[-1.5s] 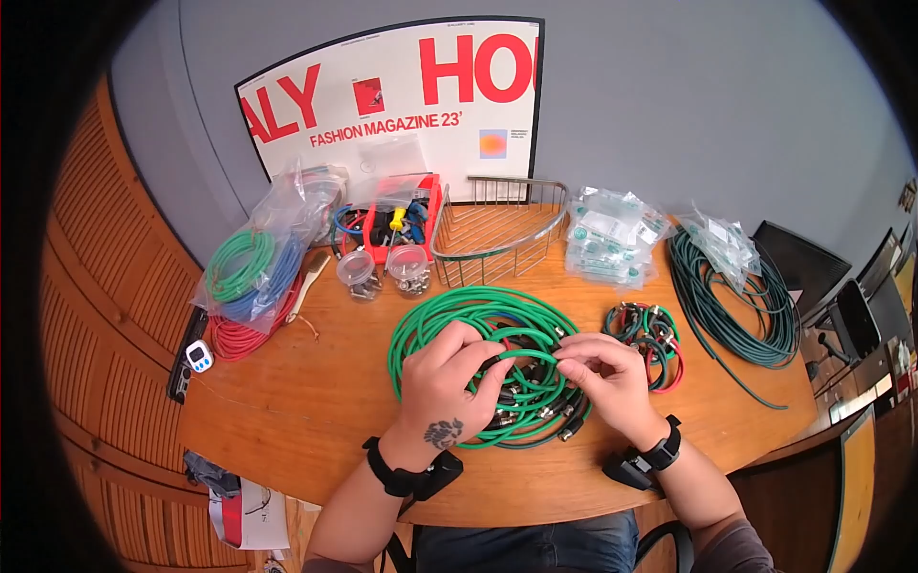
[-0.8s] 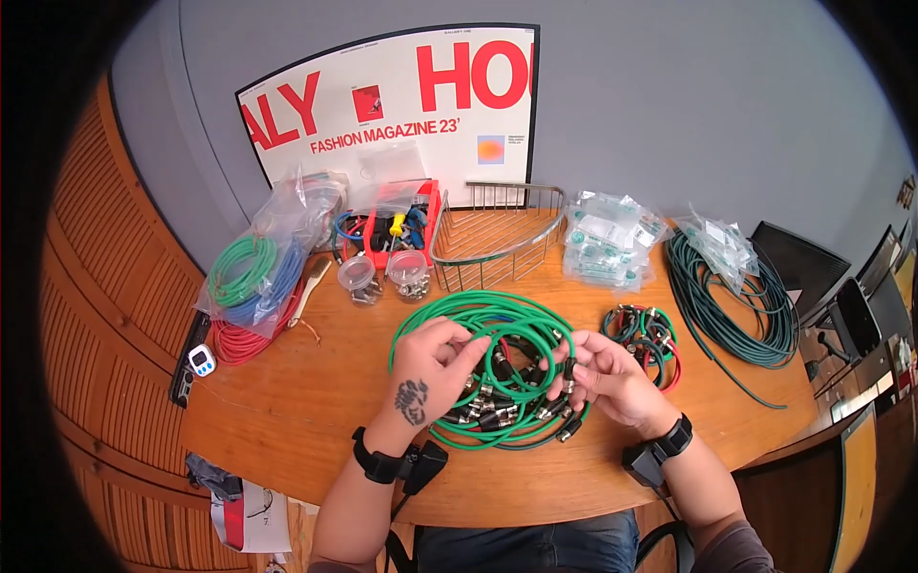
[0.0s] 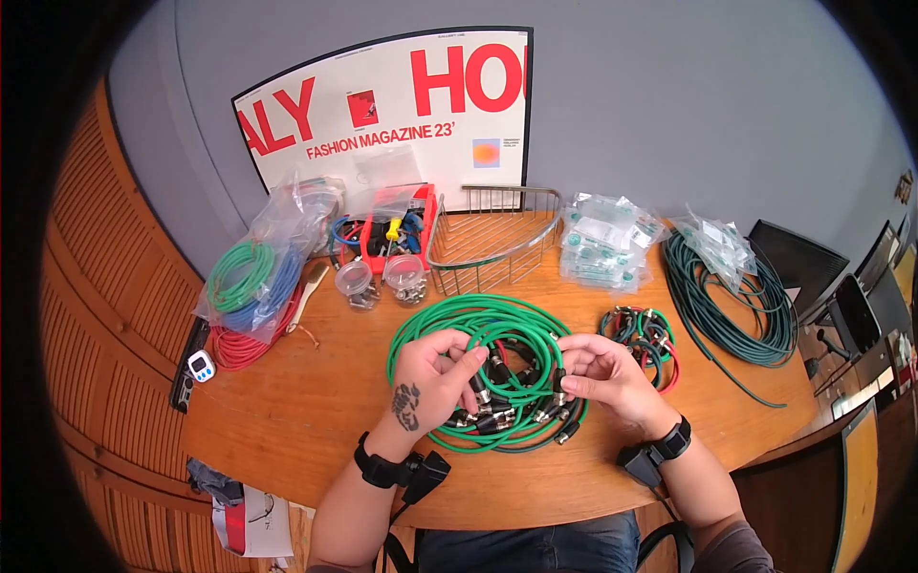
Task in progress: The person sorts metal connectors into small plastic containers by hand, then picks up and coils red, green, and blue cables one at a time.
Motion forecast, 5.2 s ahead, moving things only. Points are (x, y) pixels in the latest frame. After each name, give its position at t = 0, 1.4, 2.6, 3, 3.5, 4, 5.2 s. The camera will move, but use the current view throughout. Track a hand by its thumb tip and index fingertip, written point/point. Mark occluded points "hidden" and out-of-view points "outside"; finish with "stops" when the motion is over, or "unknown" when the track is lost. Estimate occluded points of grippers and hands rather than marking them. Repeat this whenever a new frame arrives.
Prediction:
short green cable with metal connectors: (518, 360) (535, 363) (604, 311) (631, 318) (594, 350) stops
green cable with metal connectors: hidden hidden hidden hidden (489, 343) (497, 305) (535, 326)
left hand: (483, 353)/(480, 360) (513, 371)/(513, 349) (476, 346)/(484, 326) (413, 317)/(418, 306) (423, 333)/(416, 318) (408, 311)/(402, 273) (517, 369)/(519, 362)
right hand: (566, 379)/(554, 348) (549, 376)/(545, 361) (624, 316)/(626, 291) (646, 309)/(651, 297) (554, 370)/(552, 355) (578, 359)/(584, 330) (555, 372)/(558, 319)

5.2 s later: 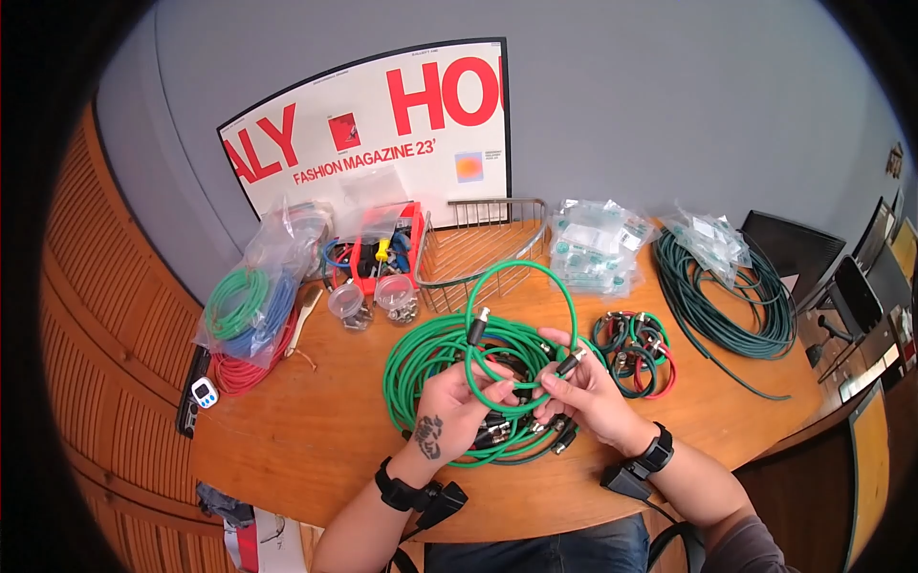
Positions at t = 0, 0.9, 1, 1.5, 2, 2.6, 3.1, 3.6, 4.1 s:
green cable with metal connectors: (522, 340) (504, 330) (506, 338) (524, 366) (534, 372) (517, 402) (529, 391) (522, 398) (520, 395)
left hand: (506, 383)/(507, 376) (396, 330)/(386, 301) (398, 331)/(391, 302) (478, 385)/(480, 351) (484, 379)/(499, 357) (500, 375)/(504, 380) (508, 380)/(518, 372) (507, 380)/(507, 402) (501, 380)/(503, 394)
right hand: (544, 383)/(545, 330) (600, 322)/(602, 291) (604, 319)/(605, 290) (618, 318)/(588, 315) (576, 363)/(574, 303) (544, 424)/(518, 369) (564, 404)/(543, 349) (554, 415)/(529, 365) (549, 405)/(530, 355)

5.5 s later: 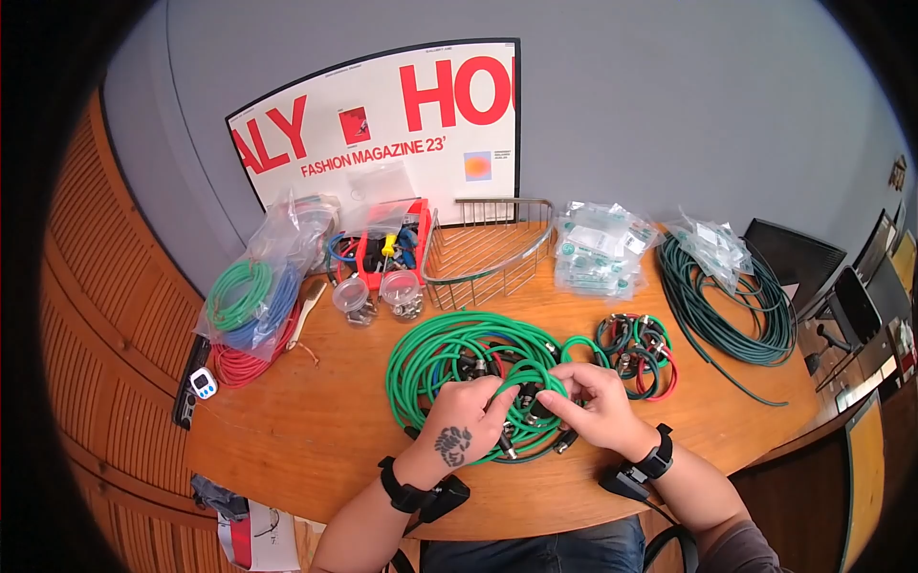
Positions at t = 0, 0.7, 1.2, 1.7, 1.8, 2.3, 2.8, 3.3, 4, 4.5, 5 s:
green cable with metal connectors: (529, 400) (531, 394) (536, 386) (529, 383) (530, 382) (536, 382) (535, 385) (533, 372) (534, 381) (617, 326) hidden
left hand: (513, 391)/(501, 402) (509, 381)/(504, 391) (508, 386)/(511, 375) (505, 378)/(504, 365) (504, 376)/(502, 363) (509, 379)/(505, 362) (513, 381)/(513, 356) (513, 378)/(506, 346) (511, 381)/(509, 356) (494, 369)/(501, 352) (492, 372)/(502, 357)
right hand: (542, 400)/(546, 385) (541, 405)/(536, 400) (546, 395)/(539, 397) (535, 423)/(539, 392) (536, 419)/(541, 388) (546, 399)/(544, 368) (542, 410)/(531, 388) (547, 395)/(527, 374) (554, 385)/(548, 355) (627, 310)/(629, 298) (582, 371)/(580, 353)

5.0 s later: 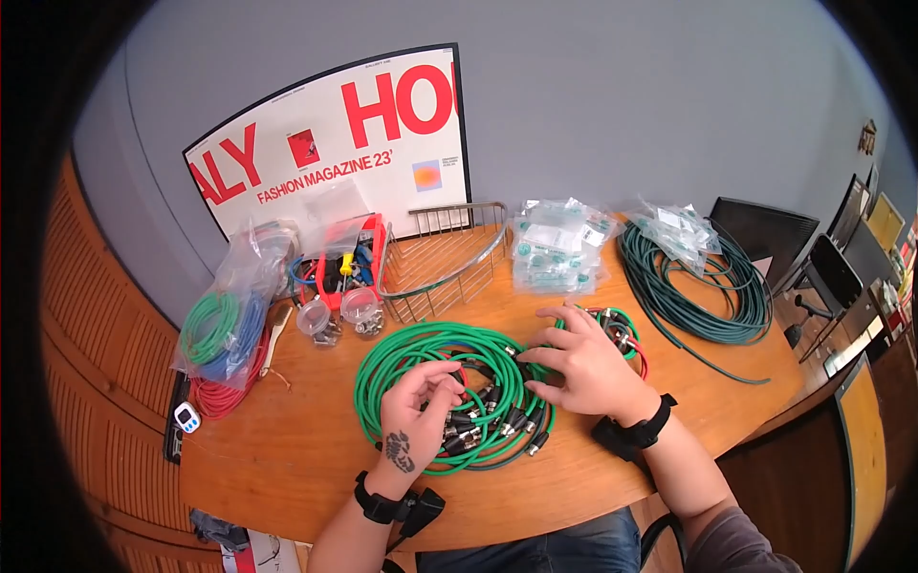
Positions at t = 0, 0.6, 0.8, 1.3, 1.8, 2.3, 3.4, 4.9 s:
short green cable with metal connectors: (545, 358) (565, 342) stops
green cable with metal connectors: hidden hidden hidden (445, 367) (482, 340) (498, 361) (471, 369) (492, 380)
left hand: (449, 383)/(457, 367) (426, 371)/(434, 357) (382, 354)/(388, 340) (383, 371)/(374, 370) (422, 412)/(422, 418) (448, 385)/(462, 371) (438, 371)/(433, 347) (461, 389)/(458, 373)
right hand: (541, 372)/(537, 355) (560, 333)/(558, 322) (540, 350)/(538, 338) (516, 372)/(511, 347) (553, 334)/(547, 316) (523, 365)/(518, 332) (508, 381)/(491, 385) (507, 386)/(503, 335)

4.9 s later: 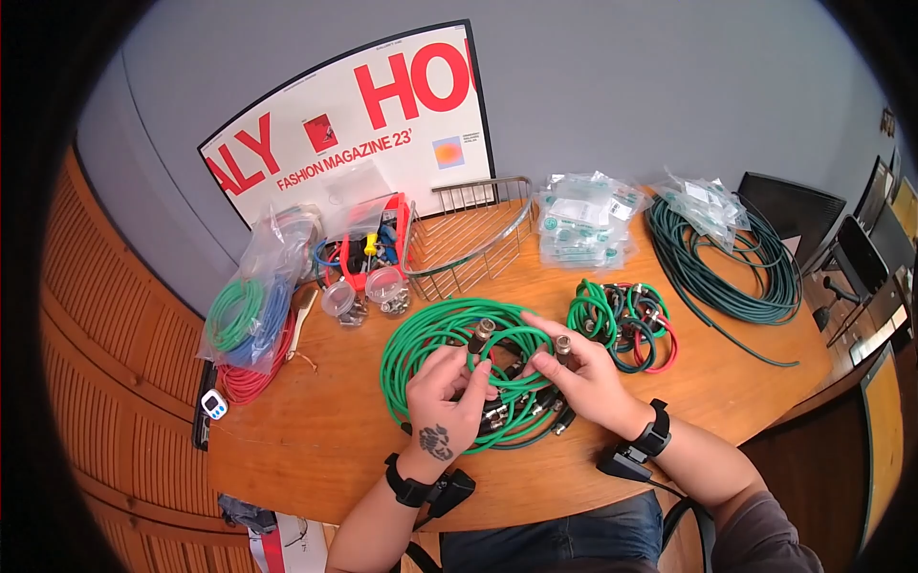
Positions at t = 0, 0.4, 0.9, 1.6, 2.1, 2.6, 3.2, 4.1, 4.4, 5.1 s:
green cable with metal connectors: (518, 357) (502, 359) (513, 360) (508, 351) (518, 359) (527, 362) (515, 374) (646, 298) (695, 326) (684, 334)
left hand: (486, 367)/(483, 350) (469, 355)/(464, 337) (487, 372)/(486, 351) (479, 363)/(479, 342) (487, 361)/(487, 339) (489, 368)/(491, 343) (507, 376)/(498, 346) (473, 364)/(477, 350) (470, 364)/(474, 352) (375, 328)/(375, 323)
right hand: (533, 363)/(529, 310) (569, 335)/(541, 298) (540, 357)/(538, 324) (533, 375)/(531, 314) (552, 336)/(529, 309) (550, 342)/(539, 307) (532, 367)/(516, 336) (661, 293)/(659, 268) (705, 320)/(704, 304) (542, 339)/(545, 326)

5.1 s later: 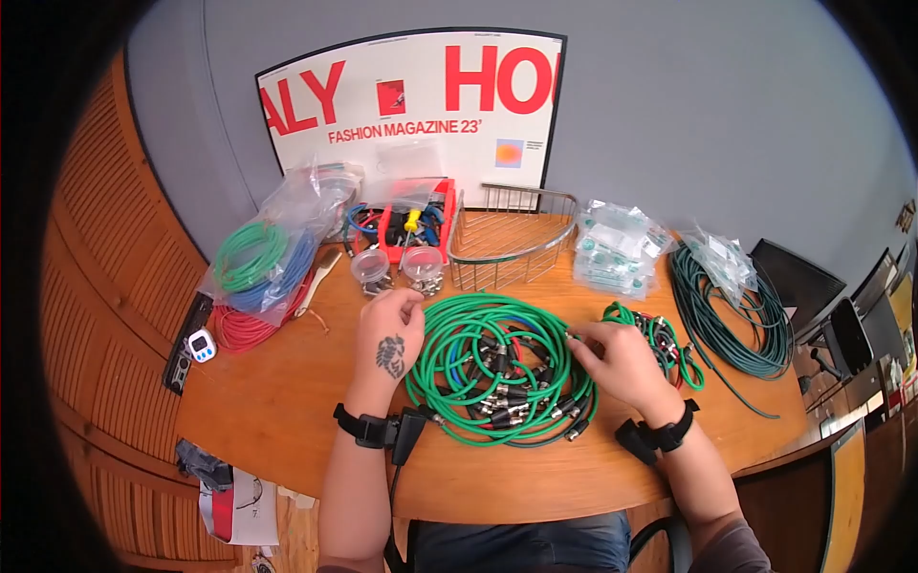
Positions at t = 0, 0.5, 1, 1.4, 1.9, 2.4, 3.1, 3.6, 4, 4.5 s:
green cable with metal connectors: (498, 344) (489, 326) (497, 307) (563, 294) (554, 342) (556, 376) (531, 325) (545, 328) (547, 331) (536, 323)
left hand: (415, 303)/(416, 298) (431, 327)/(417, 319) (419, 303)/(413, 315) (489, 373)/(502, 351) (515, 349)/(526, 330) (502, 336)/(503, 325) (497, 320)/(503, 311) (507, 346)/(517, 338) (522, 356)/(531, 346) (520, 358)/(523, 345)
right hand: (580, 347)/(582, 336) (563, 332)/(566, 306) (608, 312)/(602, 298) (621, 308)/(611, 293) (539, 371)/(526, 360) (525, 408)/(524, 374) (583, 334)/(586, 287) (586, 323)/(580, 313) (577, 332)/(577, 314) (557, 356)/(546, 334)

